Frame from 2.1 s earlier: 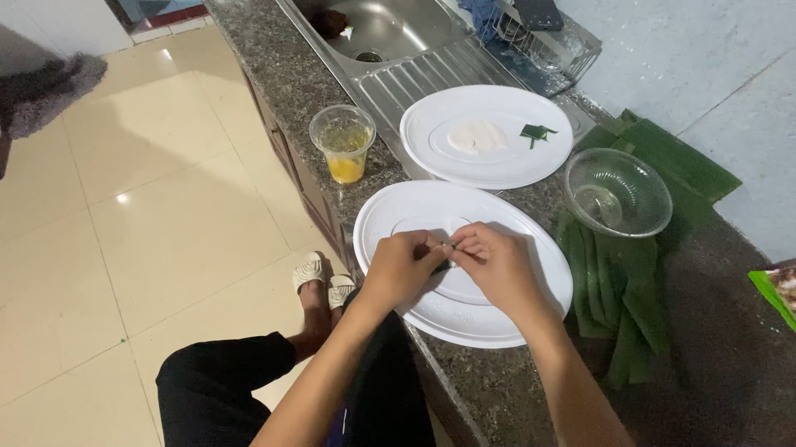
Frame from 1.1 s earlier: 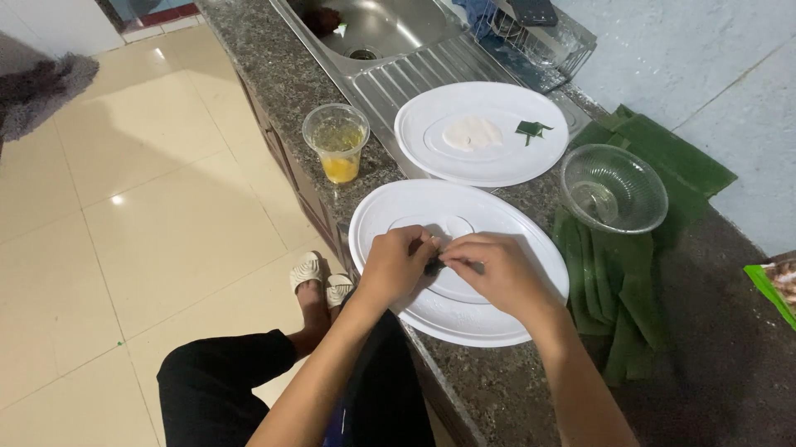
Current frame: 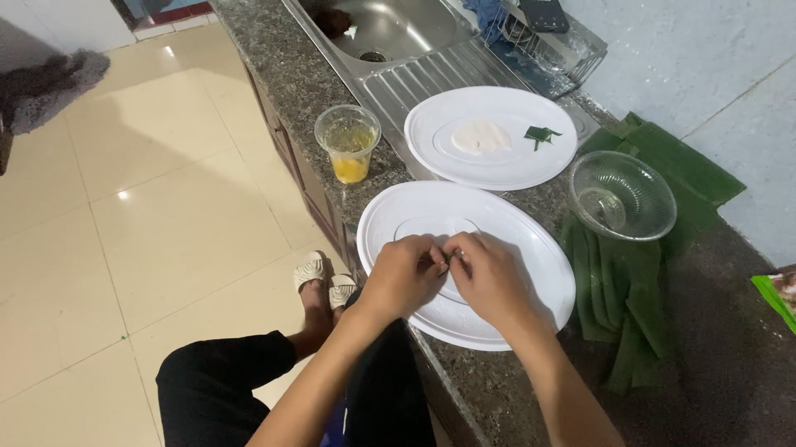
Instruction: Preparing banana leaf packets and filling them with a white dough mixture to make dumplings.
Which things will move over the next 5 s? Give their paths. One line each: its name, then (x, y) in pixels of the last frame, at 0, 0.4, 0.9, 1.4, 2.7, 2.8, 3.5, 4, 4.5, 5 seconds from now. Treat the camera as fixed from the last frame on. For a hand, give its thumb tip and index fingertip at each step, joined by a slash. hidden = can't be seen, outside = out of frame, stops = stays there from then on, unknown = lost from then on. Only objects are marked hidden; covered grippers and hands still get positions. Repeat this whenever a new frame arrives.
folded banana leaf packet: (445, 261) (445, 262) (447, 260) (439, 265) (436, 263) (435, 263) (434, 254) (445, 248) (444, 243) (440, 241)
left hand: (442, 269)/(442, 266) (440, 271)/(440, 268) (440, 274)/(438, 270) (419, 272)/(421, 272) (423, 263)/(418, 256) (427, 264)/(420, 256) (427, 260)/(424, 234) (441, 257)/(427, 238) (437, 252)/(418, 235) (434, 245)/(407, 236)
right hand: (455, 258)/(449, 250) (452, 261)/(446, 248) (455, 249)/(449, 241) (459, 258)/(449, 253) (460, 272)/(449, 273) (461, 273)/(448, 273) (452, 267)/(454, 247) (455, 257)/(452, 247) (461, 245)/(456, 246) (459, 246)/(448, 245)

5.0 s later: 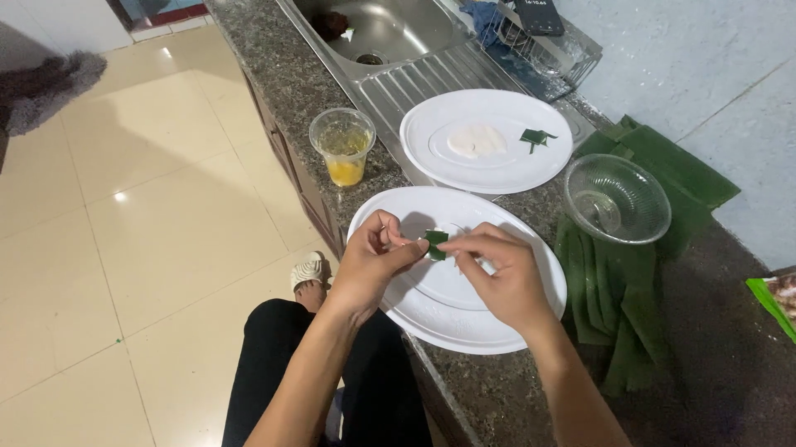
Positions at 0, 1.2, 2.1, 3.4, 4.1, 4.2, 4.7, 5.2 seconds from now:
folded banana leaf packet: (435, 245) (448, 240) (531, 135) (527, 142) stops
left hand: (429, 248)/(402, 239) (440, 245)/(412, 240) (447, 238)/(437, 223) (445, 242)/(430, 226) (442, 241)/(431, 230) (440, 241)/(428, 230) (427, 256)/(419, 245) (415, 258)/(412, 248)
right hand: (454, 250)/(443, 248) (453, 247)/(450, 246) (539, 135)/(542, 134) (538, 166)/(533, 154) (458, 260)/(448, 247) (470, 251)/(462, 238) (498, 161)/(502, 161) (481, 148)/(470, 146)

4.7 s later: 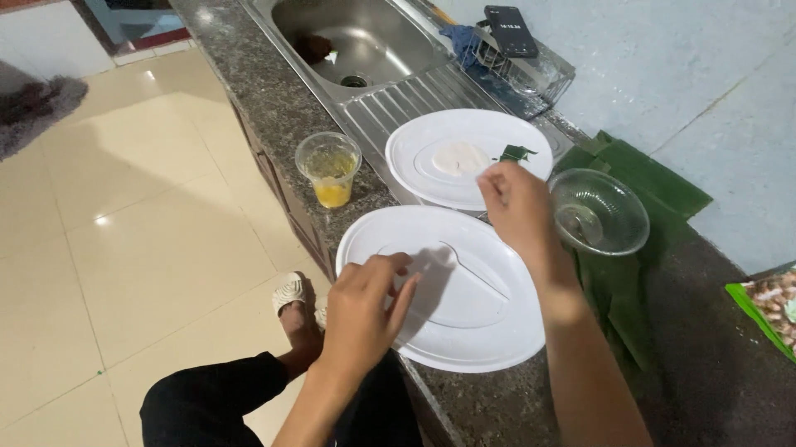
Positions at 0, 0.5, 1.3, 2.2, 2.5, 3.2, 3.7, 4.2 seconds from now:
white plastic spoon: (468, 269) (468, 269) (468, 269) (468, 269) (468, 269) (468, 269) (458, 282) (604, 222)
flat banana leaf strip: hidden hidden hidden (637, 334) (640, 319) (427, 271) (410, 260) (429, 277)
left hand: (415, 277)/(406, 267) (402, 280)/(399, 270) (411, 289)/(415, 275) (423, 298)/(428, 286) (436, 302)/(444, 287) (412, 280)/(419, 252) (401, 264)/(405, 254) (412, 271)/(418, 272)
right hand: (481, 180)/(485, 180) (464, 167)/(454, 164) (477, 174)/(464, 144) (613, 323)/(635, 308) (631, 306)/(642, 294) (476, 288)/(479, 268) (478, 292)/(471, 285) (603, 220)/(607, 221)

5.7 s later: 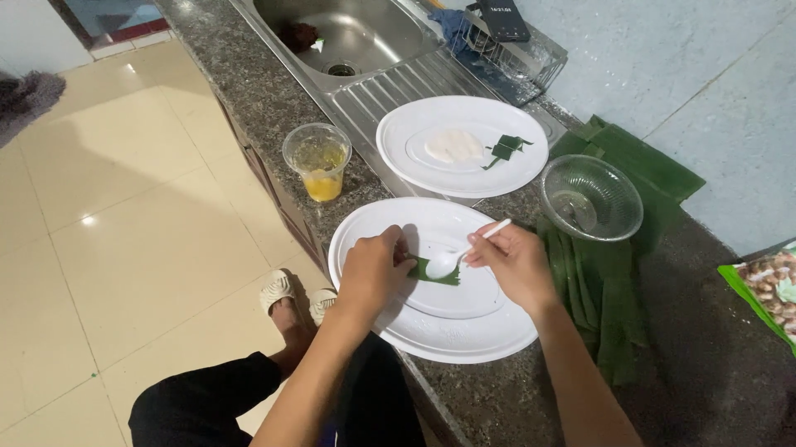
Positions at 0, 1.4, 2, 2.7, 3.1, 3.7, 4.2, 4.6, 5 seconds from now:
white plastic spoon: (463, 252) (504, 219) (462, 147) (447, 147) (454, 146) (470, 144) (467, 144) (476, 150) (489, 145)
left hand: (407, 267)/(402, 254) (399, 253)/(400, 244) (413, 207)/(418, 194) (439, 186)/(433, 178) (445, 187)/(431, 183) (442, 187)/(430, 183) (439, 185)/(431, 182) (424, 172)/(430, 158) (432, 163)/(439, 158)
right hand: (474, 241)/(474, 241) (509, 219)/(498, 216) (472, 149)/(462, 147) (457, 148)/(448, 149) (465, 145)/(458, 147) (477, 147)/(472, 145) (474, 147)/(467, 144) (483, 152)/(477, 151) (500, 148)/(495, 145)

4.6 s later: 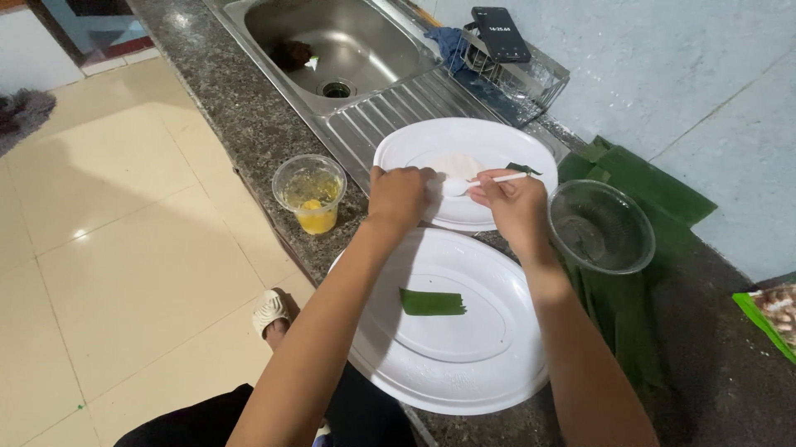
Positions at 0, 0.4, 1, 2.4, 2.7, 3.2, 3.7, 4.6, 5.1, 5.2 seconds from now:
white plastic spoon: (479, 183) (492, 179) (491, 165) (471, 167) (477, 162) (474, 198) (455, 268) hidden hidden hidden
small piece of white dough: (453, 187) (466, 181) (465, 163) (446, 165) (434, 156) (403, 221) (396, 288) (432, 325) (437, 317) (439, 315)
left hand: (422, 199)/(428, 183) (431, 189)/(438, 183) (444, 168)/(450, 163) (432, 169)/(436, 158) (430, 158)/(438, 150) (401, 232)/(405, 207) (395, 295)/(396, 277) (448, 350)/(437, 288) (444, 318)/(428, 267) (447, 324)/(428, 266)
right hand: (485, 180)/(478, 178) (503, 176)/(497, 172) (496, 165)/(497, 160) (471, 165)/(471, 165) (478, 162)/(475, 159) (477, 203)/(482, 193) (468, 272)/(464, 262) (429, 340)/(415, 331) (439, 315)/(435, 312) (442, 312)/(441, 314)

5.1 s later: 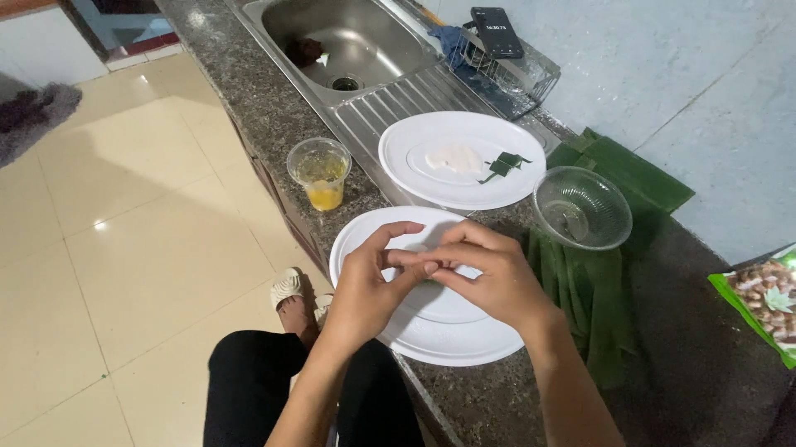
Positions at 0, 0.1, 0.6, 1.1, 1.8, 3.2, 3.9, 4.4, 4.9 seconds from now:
small piece of white dough: (430, 271) (431, 270) (436, 263) (433, 258) (429, 252) (435, 248) stops
left hand: (436, 270)/(424, 230) (437, 275)/(424, 229) (453, 277)/(437, 219) (451, 278)/(438, 222) (432, 262)/(427, 239) (439, 262)/(433, 238) (433, 258)/(433, 243) (423, 253)/(429, 239) (437, 255)/(425, 225)
right hand: (432, 270)/(428, 264) (434, 267)/(433, 266) (438, 258)/(435, 263) (431, 262)/(427, 264) (437, 256)/(425, 247) (443, 248)/(436, 241) (444, 253)/(436, 244) (445, 245)/(431, 242) (443, 254)/(434, 224)

